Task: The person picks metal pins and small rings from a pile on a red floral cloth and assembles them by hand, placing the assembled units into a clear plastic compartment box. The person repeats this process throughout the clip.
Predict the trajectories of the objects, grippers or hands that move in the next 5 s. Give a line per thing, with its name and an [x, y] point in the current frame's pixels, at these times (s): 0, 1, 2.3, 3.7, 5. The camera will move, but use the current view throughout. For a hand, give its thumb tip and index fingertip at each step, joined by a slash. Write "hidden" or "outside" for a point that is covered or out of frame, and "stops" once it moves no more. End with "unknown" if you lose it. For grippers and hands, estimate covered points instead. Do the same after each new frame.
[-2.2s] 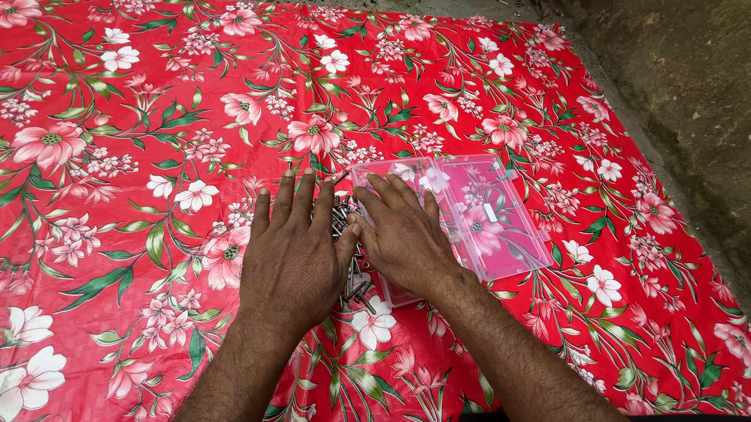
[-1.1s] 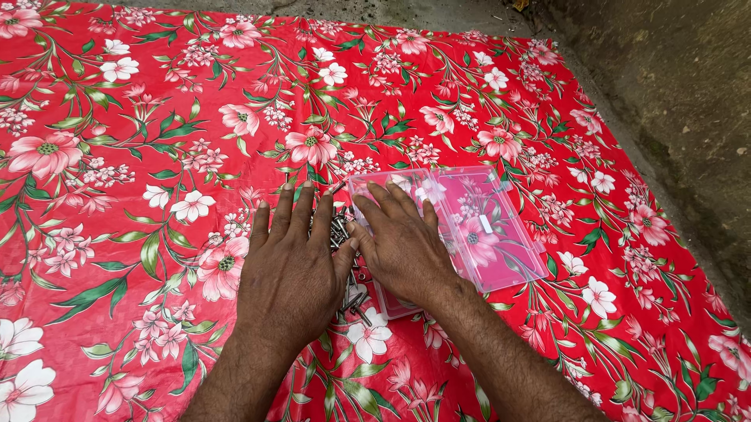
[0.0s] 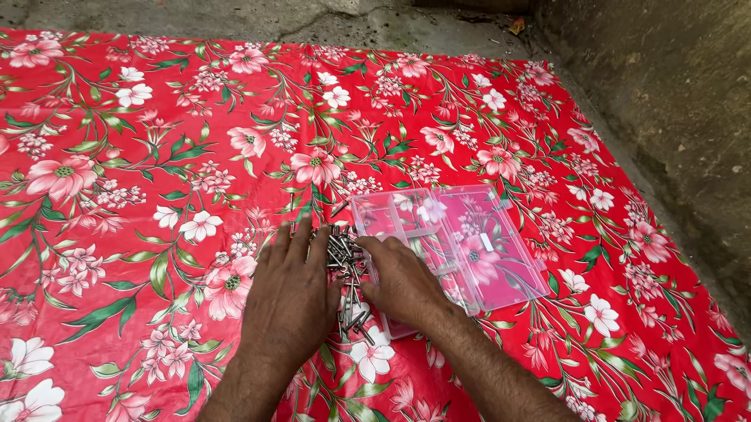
clear plastic compartment box: [446, 256] [454, 247] [454, 243] [454, 243] [427, 252]
pile of metal pins: [337, 277] [300, 280] [309, 280] [298, 267] [310, 263]
left hand: [336, 278]/[321, 224] [389, 270]/[387, 229] [330, 231]/[328, 226] [292, 251]/[290, 232] [345, 280]/[335, 237]
right hand: [363, 288]/[359, 239] [391, 263]/[389, 224] [345, 258]/[342, 216] [320, 267]/[314, 240] [355, 271]/[351, 239]

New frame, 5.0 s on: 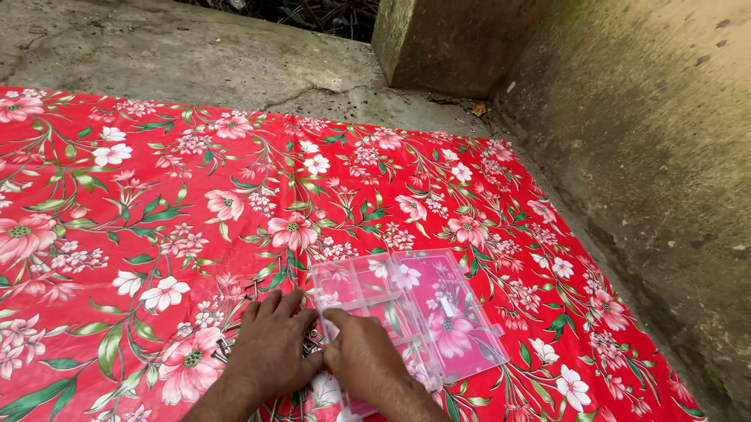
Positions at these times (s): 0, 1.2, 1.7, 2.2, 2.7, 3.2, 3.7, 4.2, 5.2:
left hand: [321, 356]/[311, 308] [232, 372]/[228, 343] [242, 377]/[254, 358] [263, 389]/[282, 349] [263, 363]/[277, 334] [272, 354]/[279, 340] [271, 354]/[275, 342] [276, 347]/[278, 341] [295, 324]/[304, 325]
right hand: [331, 347]/[328, 311] [317, 331]/[312, 313] [320, 374]/[300, 361] [318, 367]/[296, 361] [307, 366]/[299, 358] [305, 379]/[295, 367] [309, 366]/[302, 351] [300, 372]/[299, 358] [317, 334]/[313, 321]

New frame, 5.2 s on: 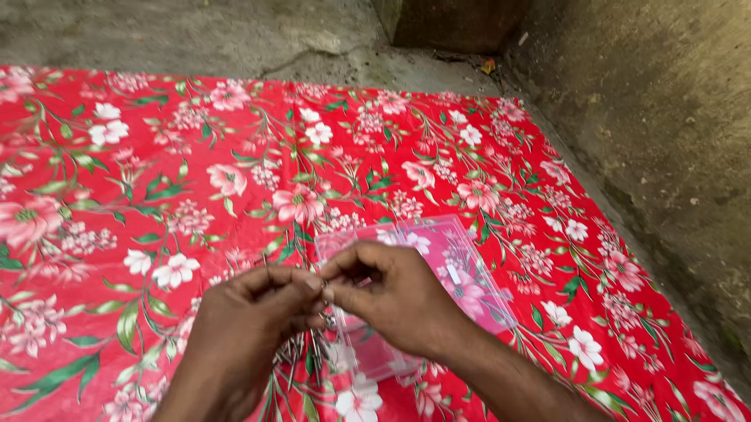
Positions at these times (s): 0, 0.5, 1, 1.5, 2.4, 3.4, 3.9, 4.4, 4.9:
left hand: [307, 282]/[316, 284] [316, 295]/[313, 289] [312, 283]/[316, 268] [316, 289]/[310, 269] [316, 290]/[328, 260] [328, 291]/[324, 264] [320, 286]/[316, 267] [320, 288]/[316, 275] [322, 289]/[317, 277]
right hand: [330, 291]/[325, 280] [329, 296]/[323, 276] [333, 280]/[324, 265] [338, 277]/[327, 285] [350, 271]/[335, 282] [351, 276]/[345, 264] [406, 270]/[409, 265] [403, 275]/[402, 268] [419, 282]/[403, 267]

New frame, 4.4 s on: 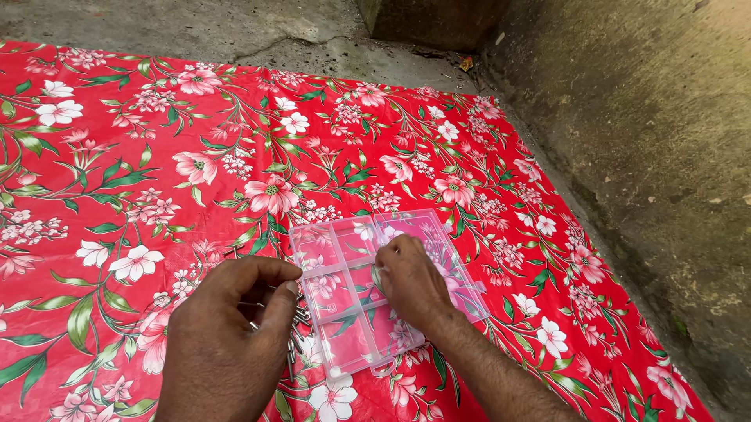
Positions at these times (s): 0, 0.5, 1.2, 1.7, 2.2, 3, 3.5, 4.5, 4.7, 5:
left hand: [293, 286]/[288, 273] [295, 287]/[290, 274] [285, 285]/[287, 273] [212, 312]/[231, 295] [256, 359]/[275, 329] [261, 341]/[282, 294] [268, 335]/[278, 300] [266, 343]/[270, 315] [266, 339]/[270, 315] [272, 338]/[267, 316]
right hand: [382, 271]/[380, 264] [397, 278]/[382, 263] [404, 293]/[385, 270] [364, 275]/[347, 273] [327, 329]/[311, 309] [328, 334]/[310, 305] [324, 342]/[318, 326] [310, 338]/[295, 319] [292, 360]/[295, 341] [305, 357]/[303, 342]

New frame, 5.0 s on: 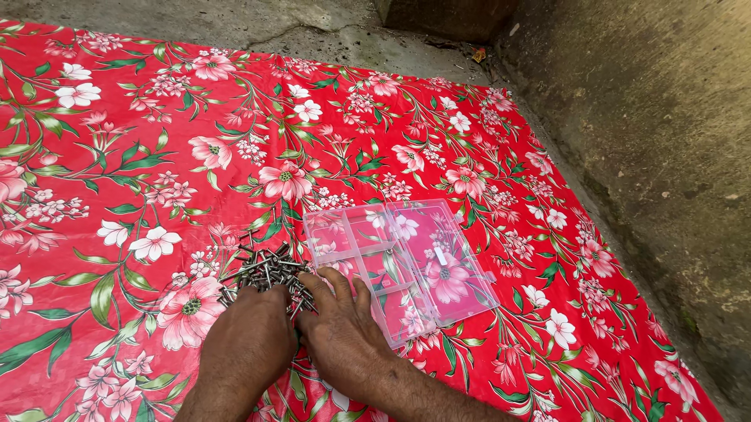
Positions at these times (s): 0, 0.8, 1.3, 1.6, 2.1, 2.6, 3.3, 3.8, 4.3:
left hand: [283, 324]/[279, 303] [273, 297]/[270, 293] [272, 294]/[267, 299] [274, 292]/[269, 296] [280, 293]/[273, 297] [297, 250]/[303, 256] [292, 242]/[291, 236] [293, 243]/[291, 235] [298, 248]/[296, 235]
right hand: [316, 343]/[314, 329] [317, 305]/[313, 299] [316, 324]/[309, 315] [305, 331]/[308, 321] [297, 322]/[293, 307] [310, 262]/[316, 254] [316, 260]/[305, 241] [317, 264]/[310, 247] [314, 265]/[309, 248]

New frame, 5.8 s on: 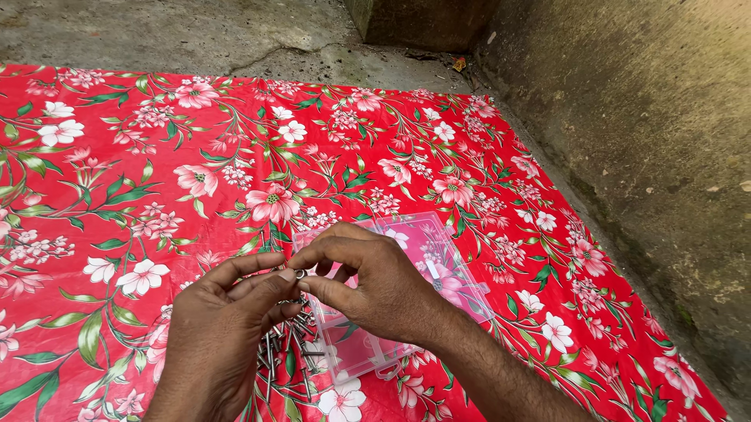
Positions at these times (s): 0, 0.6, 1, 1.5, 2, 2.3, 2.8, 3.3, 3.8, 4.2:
left hand: [282, 268]/[279, 262] [288, 268]/[288, 264] [280, 268]/[286, 270] [279, 270]/[286, 273] [279, 272]/[288, 275] [277, 274]/[286, 275] [264, 286]/[274, 281] [261, 344]/[281, 296] [270, 347]/[284, 305] [267, 351]/[272, 323]
right hand: [306, 288]/[296, 272] [307, 284]/[302, 270] [389, 256]/[387, 249] [390, 276]/[388, 267] [382, 280]/[390, 255] [380, 278]/[389, 252] [350, 277]/[343, 258] [327, 339]/[319, 330] [335, 343]/[297, 330] [322, 341]/[319, 326]

